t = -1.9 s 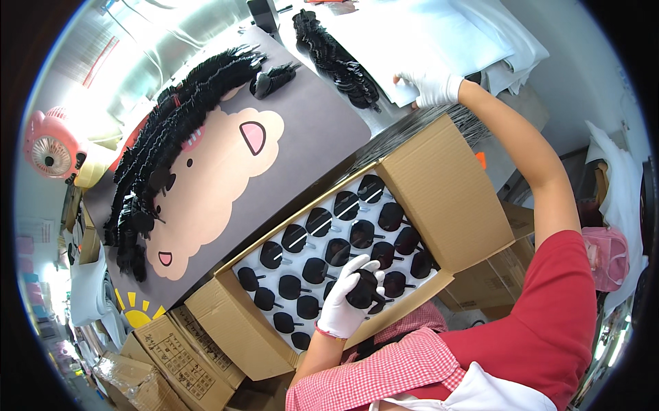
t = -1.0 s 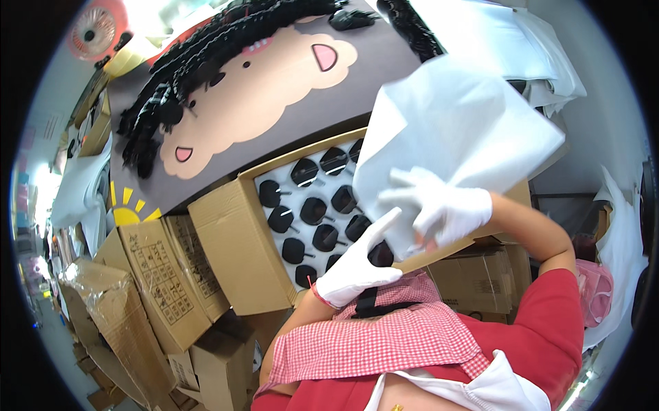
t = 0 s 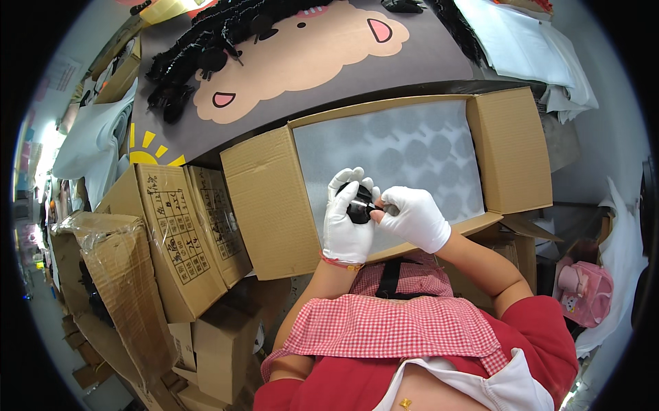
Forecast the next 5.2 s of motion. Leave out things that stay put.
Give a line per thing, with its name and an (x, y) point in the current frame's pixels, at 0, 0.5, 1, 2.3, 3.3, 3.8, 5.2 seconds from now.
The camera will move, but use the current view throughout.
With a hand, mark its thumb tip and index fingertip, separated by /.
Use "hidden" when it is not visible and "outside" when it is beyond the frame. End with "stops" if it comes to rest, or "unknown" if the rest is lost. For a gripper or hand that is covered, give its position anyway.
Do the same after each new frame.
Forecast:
stack of dark sunglass lenses: (358, 203) (351, 209) (346, 193) (364, 164) hidden hidden hidden
stack of dark sunglass lenses: (403, 5) (403, 5) (403, 5) (403, 5) (403, 5) (402, 11) (359, 253)
left hand: (354, 190)/(347, 173) (352, 187)/(334, 169) (345, 172)/(323, 161) (320, 205)/(331, 193) (371, 182)/(371, 162) (350, 149)/(343, 121) (359, 229)/(355, 215)
right hand: (374, 219)/(379, 206) (343, 153)/(348, 150) (440, 131)/(445, 128) (380, 173)/(383, 169) (449, 126)/(447, 114) (425, 8)/(421, 5) (375, 228)/(382, 221)

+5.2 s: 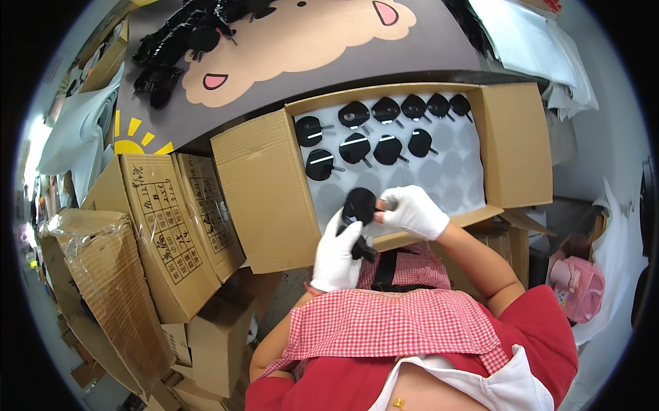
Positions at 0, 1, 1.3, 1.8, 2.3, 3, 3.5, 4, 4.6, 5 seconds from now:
thin white foam sheet: (530, 43) hidden hidden hidden hidden hidden (530, 43) (522, 61) (424, 162) (397, 168)
stack of dark sunglass lenses: (358, 245) (392, 223) (414, 211) (391, 225) (415, 210) hidden hidden hidden hidden hidden
left hand: (359, 220)/(354, 204) (389, 203)/(384, 193) (414, 194)/(405, 179) (383, 213)/(388, 198) (318, 218)/(314, 199) (412, 248)/(394, 226) (430, 220)/(415, 201) (445, 186)/(432, 155) (347, 193)/(316, 155) (315, 146)/(244, 109)
right hand: (375, 219)/(381, 211) (464, 153)/(467, 149) (474, 150)/(481, 141) (399, 238)/(401, 233) (428, 219)/(431, 218) (521, 119)/(523, 112) (503, 76)/(501, 60) (519, 126)/(520, 117) (437, 183)/(434, 140) (430, 186)/(427, 142)

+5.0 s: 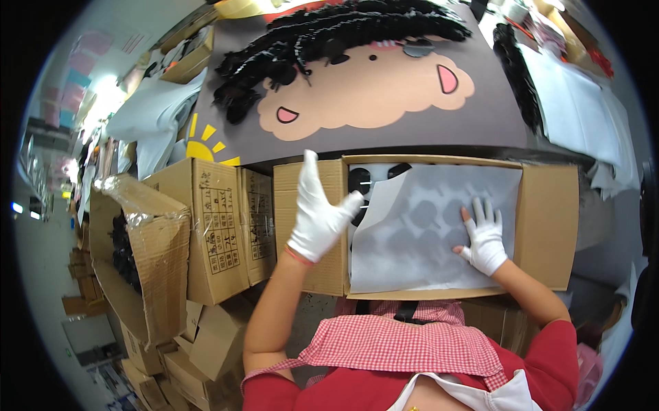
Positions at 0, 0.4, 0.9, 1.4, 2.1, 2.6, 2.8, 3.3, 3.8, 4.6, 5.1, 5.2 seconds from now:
stack of dark sunglass lenses: hidden hidden (313, 46) (308, 55) (362, 96) (353, 92) (342, 103) (366, 174) (382, 248) (409, 230) (407, 245) (397, 253)
left hand: (359, 198)/(307, 153) (290, 107)/(267, 90) (321, 71)/(301, 59) (319, 71)/(299, 57) (374, 134)/(337, 76) (371, 109)/(345, 63) (324, 74)/(328, 63) (364, 166)/(342, 139) (386, 232)/(376, 208) (411, 213)/(413, 201) (420, 249)/(411, 223) (411, 253)/(402, 229)
right hand: (457, 251)/(464, 209) (358, 109)/(348, 78) (335, 33)/(324, 31) (300, 48)/(303, 41) (378, 87)/(375, 73) (357, 102)/(352, 79) (332, 92)/(328, 82) (381, 164)/(387, 162) (393, 205)/(399, 202) (510, 191)/(514, 190) (416, 259)/(424, 251) (407, 263)/(415, 257)

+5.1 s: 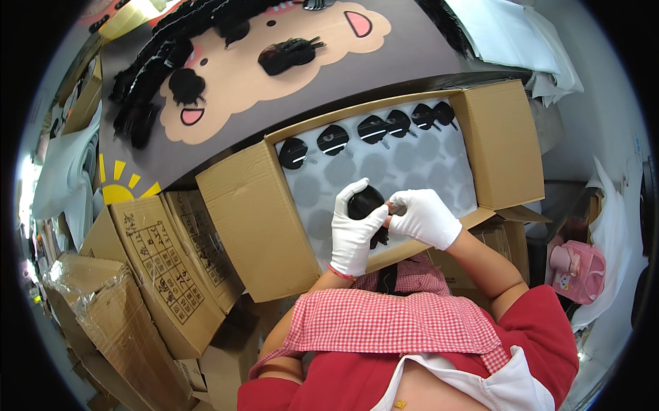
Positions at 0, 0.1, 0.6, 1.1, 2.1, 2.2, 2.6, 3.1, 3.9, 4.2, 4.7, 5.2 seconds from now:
stack of dark sunglass lenses: (367, 209) (359, 221) (348, 253) (351, 246) (377, 219) (374, 220) (368, 247) (347, 269) (383, 233) (340, 274) (303, 273) (334, 243)
left hand: (383, 208)/(363, 184) (375, 216)/(356, 194) (343, 229)/(327, 205) (344, 220)/(338, 202) (363, 193)/(361, 180) (358, 194)/(355, 180) (375, 234)/(359, 208) (337, 243)/(346, 236) (405, 236)/(392, 213) (345, 253)/(327, 227) (289, 247)/(305, 233) (365, 259)/(349, 251)
right hand: (382, 220)/(387, 209) (375, 228)/(379, 218) (353, 224)/(358, 218) (421, 164)/(425, 159) (380, 172)/(380, 148) (382, 188)/(385, 166) (382, 241)/(385, 233) (415, 203)/(417, 198) (396, 255)/(400, 242) (376, 259)/(379, 248) (440, 226)/(442, 222) (465, 208)/(469, 206)

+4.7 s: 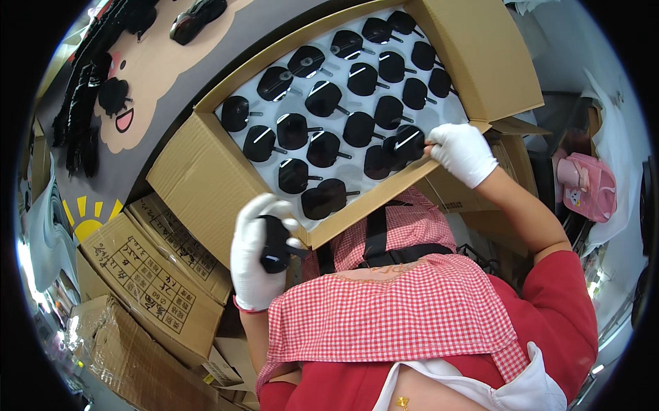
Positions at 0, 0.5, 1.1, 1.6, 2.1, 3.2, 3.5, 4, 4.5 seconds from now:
thin white foam sheet: hidden hidden hidden outside outside (348, 113) stops
stack of dark sunglass lenses: (274, 245) (311, 197) hidden hidden (368, 142) (327, 140) (314, 159) (299, 164) (337, 118)
left hand: (248, 220)/(266, 197) (351, 206)/(331, 201) (381, 180)/(375, 180) (411, 158)/(386, 154) (340, 112)/(370, 105) (311, 119)/(302, 108) (306, 134)/(284, 119) (287, 139)/(266, 134) (323, 96)/(309, 82)
right hand: (429, 150)/(431, 146) (455, 125)/(458, 122) outside outside outside (347, 148)/(348, 135) (326, 131)/(331, 122) (361, 55)/(365, 48) (387, 79)/(391, 53)

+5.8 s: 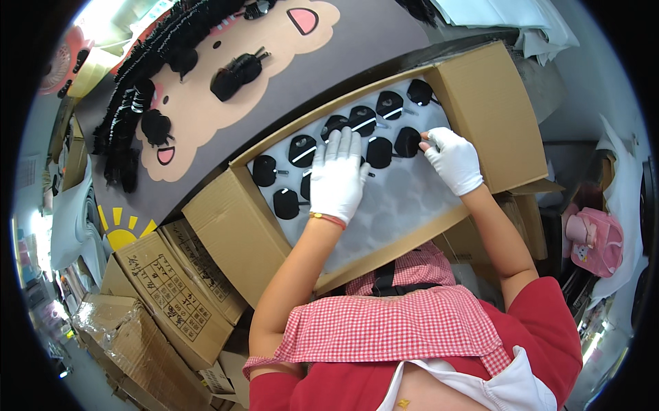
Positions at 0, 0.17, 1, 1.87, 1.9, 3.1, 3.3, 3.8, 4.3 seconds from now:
stack of dark sunglass lenses: (237, 76) (237, 76) (236, 64) (160, 65) (158, 68) (337, 283) (316, 304) (317, 298) (359, 247)
left hand: (365, 166)/(355, 135) (375, 162)/(360, 131) (259, 80)/(226, 50) (132, 77)/(146, 63) (133, 78)/(147, 62) (330, 260)/(328, 231) (304, 282)/(328, 269) (296, 292)/(331, 257) (350, 226)/(362, 212)
right hand: (422, 146)/(426, 139) (409, 146)/(409, 138) (246, 68)/(237, 60) (160, 65)/(159, 49) (161, 66)/(160, 52) (361, 248)/(365, 239) (337, 238)/(341, 228) (436, 179)/(440, 172) (447, 140)/(447, 128)

